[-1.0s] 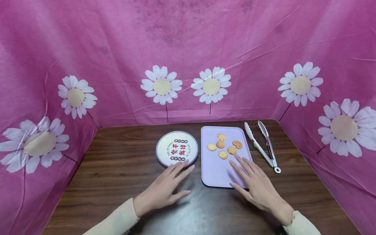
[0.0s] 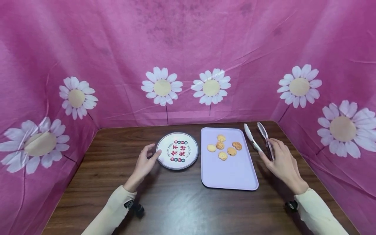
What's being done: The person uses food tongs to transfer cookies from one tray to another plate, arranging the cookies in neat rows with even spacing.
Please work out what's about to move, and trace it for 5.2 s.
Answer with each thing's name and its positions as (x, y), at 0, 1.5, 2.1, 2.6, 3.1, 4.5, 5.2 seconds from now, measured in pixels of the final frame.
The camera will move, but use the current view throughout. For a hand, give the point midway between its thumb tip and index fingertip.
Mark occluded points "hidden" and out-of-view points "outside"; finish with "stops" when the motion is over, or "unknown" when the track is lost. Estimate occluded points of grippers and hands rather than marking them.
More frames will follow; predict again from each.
white and steel food tongs: (263, 146) (263, 146) (263, 147) (265, 146) (264, 146) (244, 164) (244, 164)
right hand: (270, 148) (270, 144) (268, 144) (270, 144) (270, 145) (252, 163) (251, 167)

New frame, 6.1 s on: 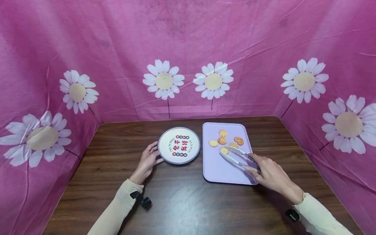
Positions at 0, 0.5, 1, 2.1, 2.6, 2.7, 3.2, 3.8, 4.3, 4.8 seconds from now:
white and steel food tongs: (245, 161) (245, 161) (242, 158) (216, 146) (206, 143) (204, 142) (197, 142) (190, 139) (187, 138) (186, 138)
pale yellow smiley cookie: (224, 151) (224, 151) (221, 148) (196, 142) (187, 140) (185, 140) (179, 138) (172, 137) (169, 137) (168, 137)
right hand: (253, 164) (253, 164) (250, 161) (222, 149) (211, 146) (209, 146) (201, 143) (195, 140) (192, 140) (191, 139)

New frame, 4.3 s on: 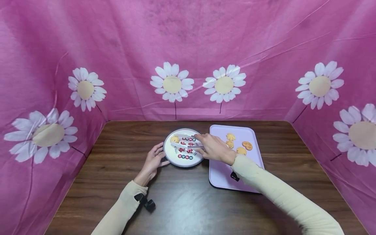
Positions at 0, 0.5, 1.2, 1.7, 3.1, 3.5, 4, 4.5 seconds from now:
white and steel food tongs: (193, 143) (192, 142) (192, 142) (199, 144) (233, 149) (240, 152) (242, 155) (243, 156)
right hand: (199, 145) (197, 143) (197, 144) (204, 146) (239, 152) (246, 154) (248, 157) (250, 159)

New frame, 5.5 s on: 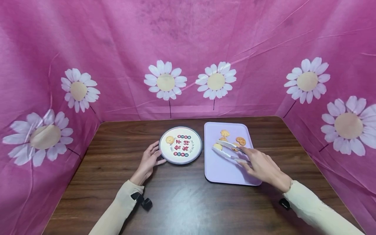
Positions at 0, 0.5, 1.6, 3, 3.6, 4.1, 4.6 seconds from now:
white and steel food tongs: (236, 153) (237, 155) (237, 154) (214, 146) (204, 144) (200, 143) (198, 142)
plain pale round cookie: (217, 147) (218, 147) (218, 146) (194, 141) (186, 141) (182, 139) (181, 138)
right hand: (244, 157) (245, 158) (245, 157) (218, 148) (210, 146) (205, 144) (204, 143)

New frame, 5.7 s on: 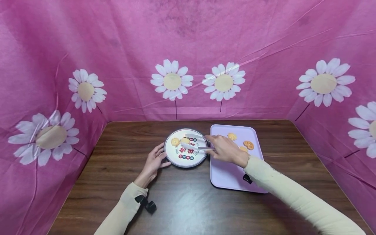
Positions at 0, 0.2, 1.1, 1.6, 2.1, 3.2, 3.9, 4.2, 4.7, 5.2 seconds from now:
white and steel food tongs: (204, 144) (205, 143) (228, 143) (236, 145) (244, 148) (250, 153) (251, 154) (250, 154) (248, 153) (241, 149)
golden brown patterned cookie: hidden hidden (231, 143) (231, 143) (231, 143) (232, 144) (233, 144) (233, 144) (230, 143) (222, 141)
right hand: (209, 145) (210, 145) (232, 145) (243, 147) (251, 150) (260, 157) (261, 158) (261, 157) (257, 154) (248, 152)

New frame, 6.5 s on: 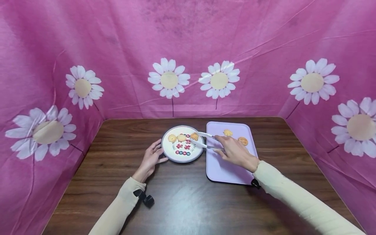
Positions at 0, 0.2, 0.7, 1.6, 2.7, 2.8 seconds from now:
white and steel food tongs: (213, 142) (213, 142) (210, 142) (210, 142) (229, 140) (231, 141)
right hand: (218, 145) (217, 144) (214, 144) (215, 144) (233, 143) (236, 142)

